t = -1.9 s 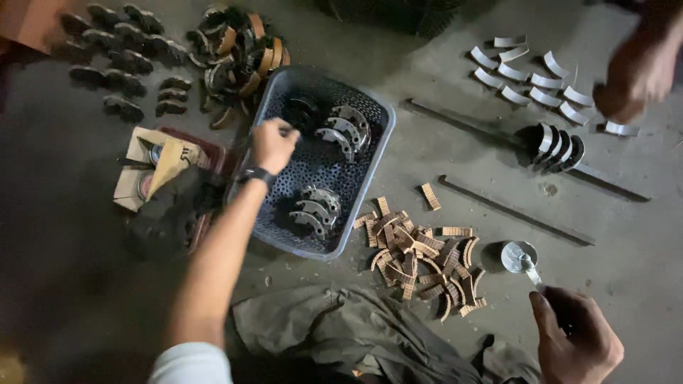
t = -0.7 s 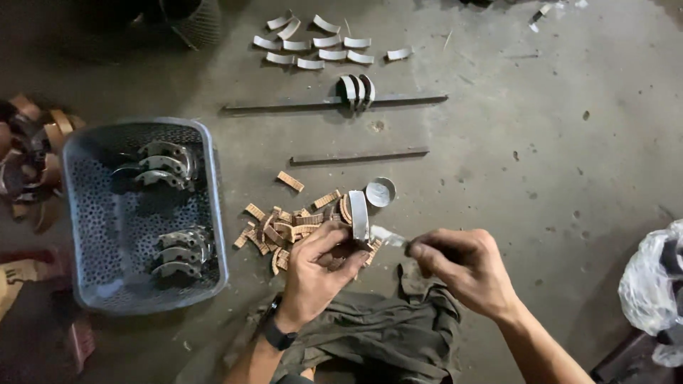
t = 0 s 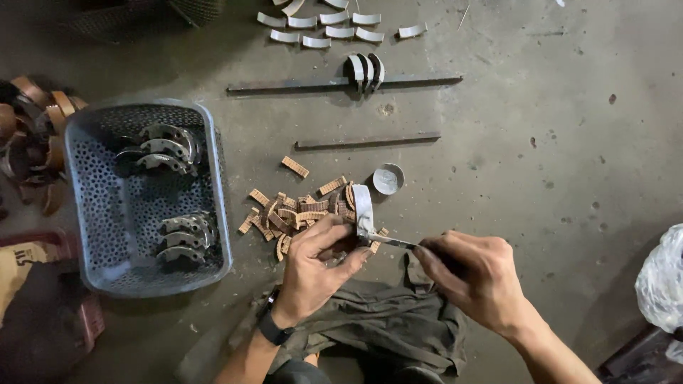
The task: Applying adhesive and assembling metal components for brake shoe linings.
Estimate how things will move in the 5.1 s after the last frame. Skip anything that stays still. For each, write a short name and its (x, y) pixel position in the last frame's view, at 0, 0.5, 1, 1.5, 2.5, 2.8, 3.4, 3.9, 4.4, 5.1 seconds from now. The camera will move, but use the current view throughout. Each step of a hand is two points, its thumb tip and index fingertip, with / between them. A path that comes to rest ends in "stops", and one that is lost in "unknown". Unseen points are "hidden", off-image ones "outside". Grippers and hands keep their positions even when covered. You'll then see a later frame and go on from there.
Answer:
metal adhesive spatula: (393, 241) (392, 233) (398, 221) (385, 239) (392, 158) (367, 167) (344, 184) (383, 205) (386, 227) (390, 229)
curved metal brake shoe: (363, 211) (371, 219) (378, 236) (370, 218) (349, 72) stops
curved metal brake shoe: hidden hidden hidden hidden hidden hidden (125, 179) (323, 200) (365, 213) (369, 212)
left hand: (367, 255)/(358, 235) (367, 260)/(360, 242) (365, 271)/(359, 250) (365, 259)/(371, 239) (329, 121)/(330, 113) (95, 147)/(91, 148) (134, 184)/(141, 185) (329, 237)/(327, 219) (368, 255)/(362, 236) (368, 255)/(362, 234)
right hand: (423, 252)/(422, 245) (416, 242)/(417, 235) (423, 231)/(419, 231) (420, 227)/(415, 214) (405, 178)/(403, 170) (380, 181)/(384, 171) (360, 196)/(362, 182) (406, 216)/(406, 208) (407, 239)/(403, 237) (414, 238)/(412, 230)

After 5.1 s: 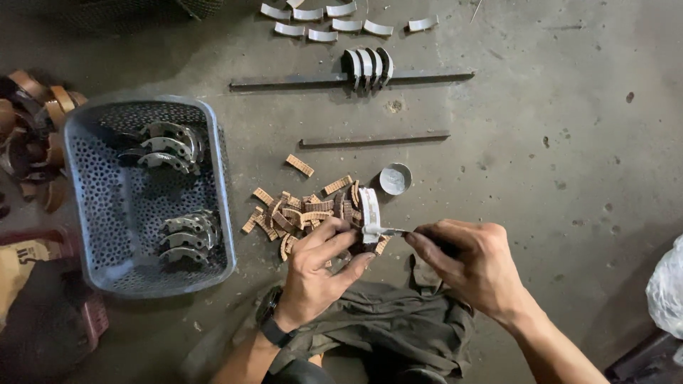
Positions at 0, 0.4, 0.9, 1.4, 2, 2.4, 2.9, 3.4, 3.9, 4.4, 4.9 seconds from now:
metal adhesive spatula: (391, 231) (398, 221) (465, 165) (413, 183) (375, 161) (350, 173) (357, 176) (404, 236) (403, 229) (401, 241) (408, 231)
curved metal brake shoe: (369, 214) (375, 231) (359, 187) (334, 65) (339, 70) stops
curved metal brake shoe: hidden hidden hidden hidden hidden (137, 167) (132, 190) (374, 212) (376, 218) (384, 223) (391, 240)
left hand: (367, 258)/(361, 237) (363, 266)/(361, 245) (350, 217)/(351, 207) (341, 86)/(333, 77) (67, 144)/(61, 142) (158, 168)/(149, 170) (165, 210)/(170, 205) (375, 250)/(370, 229) (373, 257)/(369, 239) (379, 264)/(369, 242) (372, 271)/(370, 250)
right hand: (415, 241)/(413, 233) (420, 230)/(417, 227) (461, 189)/(448, 197) (419, 196)/(410, 203) (387, 178)/(388, 170) (363, 189)/(366, 175) (371, 195)/(375, 182) (433, 246)/(430, 244) (432, 242)/(429, 240) (429, 250)/(426, 240) (432, 240)/(428, 238)

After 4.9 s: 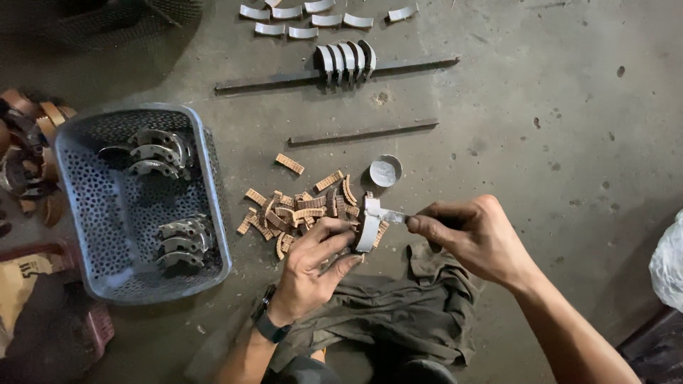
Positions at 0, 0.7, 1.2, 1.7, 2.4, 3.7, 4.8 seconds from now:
metal adhesive spatula: (392, 217) (377, 225) (381, 228) (394, 212) (417, 179) (403, 166) (392, 173)
curved metal brake shoe: (369, 225) (360, 207) (359, 206) (371, 227) (307, 113) (314, 63) (314, 63)
left hand: (357, 258)/(353, 237) (359, 247)/(354, 228) (359, 247)/(351, 227) (359, 258)/(356, 238) (313, 137)/(313, 134) (381, 186)/(381, 135) (45, 180)/(36, 177)
right hand: (416, 225)/(413, 223) (399, 231)/(398, 234) (404, 236)/(401, 229) (415, 220)/(414, 224) (426, 193)/(418, 199) (417, 173)/(415, 170) (406, 186)/(407, 181)

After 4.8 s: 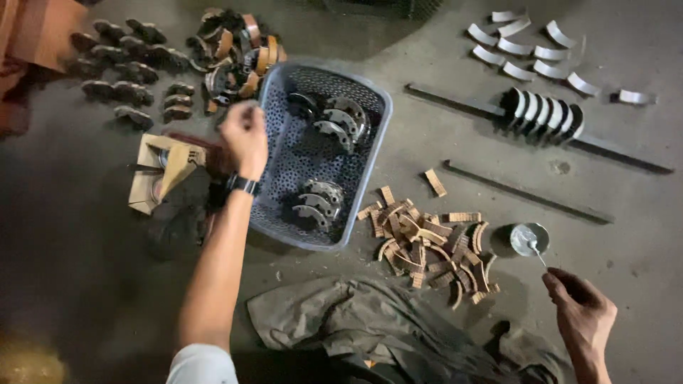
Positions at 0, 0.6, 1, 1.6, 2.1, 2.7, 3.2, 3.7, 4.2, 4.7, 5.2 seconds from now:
metal adhesive spatula: (539, 255) (548, 264) (587, 278) (578, 342) (575, 327) (575, 339) (578, 326) (605, 319) (574, 241) (562, 226) (556, 237)
curved metal brake shoe: hidden (297, 127) (348, 178) (600, 317) (588, 313) (607, 332) (593, 344) (581, 304) (493, 118) (510, 114) (510, 114)
left hand: (260, 110)/(256, 104) (298, 132)/(293, 133) (333, 201)/(339, 194) (542, 342)/(543, 318) (535, 339)/(532, 318) (543, 356)/(545, 328) (519, 349)/(531, 330) (519, 328)/(537, 308) (481, 143)/(476, 145) (479, 154)/(476, 146) (289, 103)/(284, 105)
right hand: (551, 277)/(551, 272) (554, 287)/(570, 282) (591, 302)/(589, 296) (611, 374)/(594, 369) (609, 365)/(598, 357) (607, 372)/(603, 360) (607, 359)/(593, 350) (623, 339)/(617, 332) (578, 266)/(582, 254) (569, 254)/(573, 241) (565, 267)/(574, 257)

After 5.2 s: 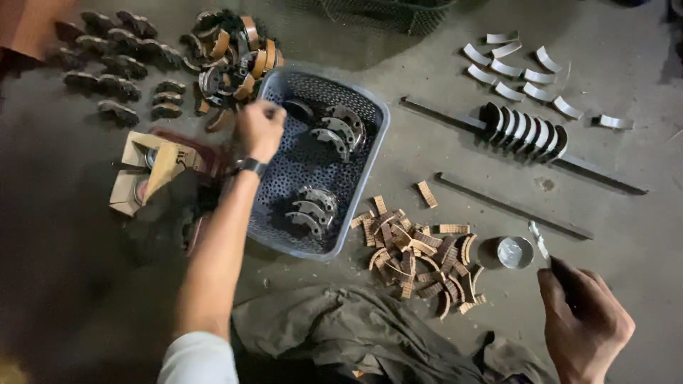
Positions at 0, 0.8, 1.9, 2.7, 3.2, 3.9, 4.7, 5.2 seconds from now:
metal adhesive spatula: (541, 245) (551, 274) (552, 349) (552, 328) (604, 321) (555, 258) (549, 255) (535, 260)
curved metal brake shoe: (298, 109) (344, 178) (527, 300) (528, 324) (522, 310) (468, 119) (482, 124) (482, 124)
left hand: (285, 108)/(280, 109) (344, 203)/(351, 209) (516, 346)/(510, 322) (499, 349)/(507, 328) (497, 348)/(507, 332) (463, 140)/(460, 136) (307, 109)/(303, 109) (310, 126)/(294, 129)
right hand: (550, 273)/(558, 265) (559, 293)/(576, 284) (586, 381)/(584, 369) (579, 353)/(568, 345) (606, 348)/(594, 338) (564, 286)/(569, 272) (558, 282)/(567, 270) (547, 283)/(556, 272)

